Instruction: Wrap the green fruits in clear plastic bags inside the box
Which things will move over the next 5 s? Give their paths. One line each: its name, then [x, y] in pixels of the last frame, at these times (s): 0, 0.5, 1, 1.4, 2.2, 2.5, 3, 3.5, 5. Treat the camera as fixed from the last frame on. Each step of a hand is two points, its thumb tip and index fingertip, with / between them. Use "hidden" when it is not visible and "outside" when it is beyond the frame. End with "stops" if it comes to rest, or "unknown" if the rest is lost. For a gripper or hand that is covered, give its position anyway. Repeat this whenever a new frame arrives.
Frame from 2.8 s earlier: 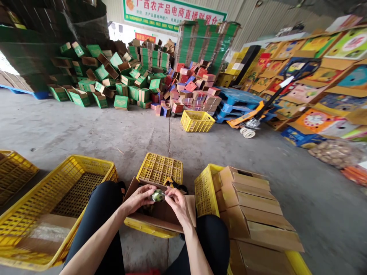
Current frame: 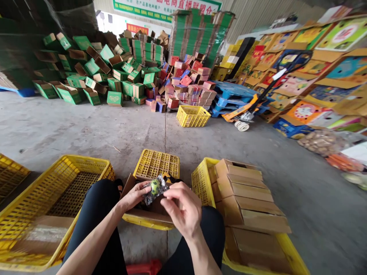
left hand: [152, 187]/[158, 182] [152, 190]/[156, 184] [151, 189]/[155, 185] [151, 189]/[155, 183] [152, 187]/[153, 184] [152, 188]/[152, 188] [151, 191]/[154, 182] [151, 189]/[151, 182] [154, 196]/[155, 192]

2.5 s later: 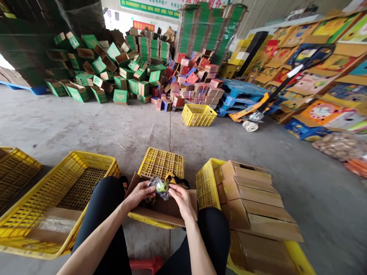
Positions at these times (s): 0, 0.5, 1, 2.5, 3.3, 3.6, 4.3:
green fruit in clear patterned bag: [161, 186] [162, 187] [159, 188] [163, 193] [170, 203] [169, 205] [170, 209]
green fruit in clear patterned bag: hidden hidden hidden hidden [150, 189] [149, 189] [159, 193]
left hand: [156, 187]/[157, 187] [156, 191]/[159, 181] [156, 189]/[156, 181] [158, 196]/[160, 192] [149, 189]/[152, 181] [148, 193]/[151, 183] [160, 198]/[162, 189]
right hand: [168, 188]/[168, 184] [171, 187]/[170, 186] [169, 190]/[167, 190] [161, 195]/[163, 185] [175, 199]/[170, 190] [175, 200]/[169, 192] [166, 189]/[162, 191]

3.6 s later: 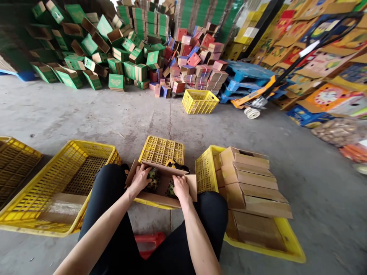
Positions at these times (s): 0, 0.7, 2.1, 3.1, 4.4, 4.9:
green fruit in clear patterned bag: [151, 176] [161, 179] [166, 175] [165, 176] [176, 183] [168, 192]
left hand: [150, 179]/[153, 169] [162, 184]/[164, 175] [159, 175]/[159, 170] [158, 180]/[161, 167] [154, 180]/[156, 176] [149, 189]/[156, 180]
right hand: [177, 185]/[171, 177] [168, 175]/[164, 177] [175, 173]/[174, 171] [173, 175]/[173, 171] [172, 183]/[176, 180] [173, 191]/[168, 189]

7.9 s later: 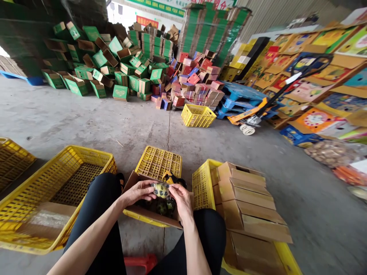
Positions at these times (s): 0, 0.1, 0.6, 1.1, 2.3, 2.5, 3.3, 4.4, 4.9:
green fruit in clear patterned bag: [161, 190] [161, 191] [161, 191] [161, 191] [160, 187] [159, 187] [159, 193] [163, 206] hidden
left hand: [155, 188]/[158, 184] [154, 185]/[157, 184] [153, 192]/[154, 187] [154, 190]/[158, 181] [152, 180]/[158, 182] [152, 180]/[158, 183] [153, 194]/[158, 185] unknown
right hand: [170, 187]/[170, 186] [169, 187]/[169, 186] [171, 186]/[168, 183] [171, 188]/[171, 187] [169, 188]/[167, 182] [167, 189]/[166, 184] [164, 192]/[163, 182] [169, 205]/[164, 202] [166, 202]/[163, 201]

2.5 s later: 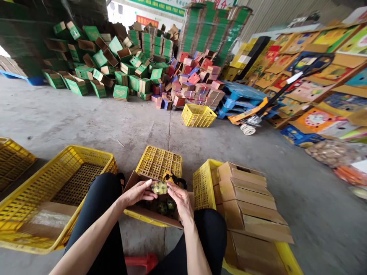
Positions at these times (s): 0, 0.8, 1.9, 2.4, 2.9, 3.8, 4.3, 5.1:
green fruit in clear patterned bag: [159, 187] [160, 193] [164, 206] hidden hidden hidden hidden hidden
green fruit in clear patterned bag: hidden hidden hidden [156, 197] [162, 191] stops
left hand: [153, 180]/[159, 183] [154, 194]/[158, 185] unknown
right hand: [168, 189]/[166, 184] [165, 192]/[163, 182] [169, 205]/[164, 202] [167, 201]/[163, 201] [168, 193]/[165, 186] [171, 187]/[170, 187] [173, 186]/[174, 188] [171, 187]/[171, 188]

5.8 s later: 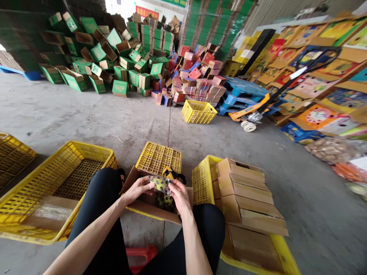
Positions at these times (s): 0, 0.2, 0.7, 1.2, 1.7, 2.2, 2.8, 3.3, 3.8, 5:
green fruit in clear patterned bag: [161, 184] [160, 184] [159, 183] [160, 185] [161, 183] [158, 184] [160, 187] [158, 185] [163, 194] [166, 194]
left hand: [155, 184]/[157, 182] [156, 185]/[158, 181] [152, 177]/[156, 175] [153, 185]/[155, 175] [154, 181]/[155, 179] [154, 183]/[152, 179] [156, 191]/[156, 179] [156, 188]/[156, 180] [145, 178]/[149, 173] [150, 196]/[154, 187]
right hand: [169, 183]/[169, 182] [169, 184]/[169, 183] [169, 186]/[169, 185] [173, 182]/[171, 177] [169, 184]/[168, 181] [166, 188]/[164, 186] [169, 183]/[168, 182] [167, 184]/[166, 181] [165, 190]/[165, 186] [171, 188]/[171, 191]

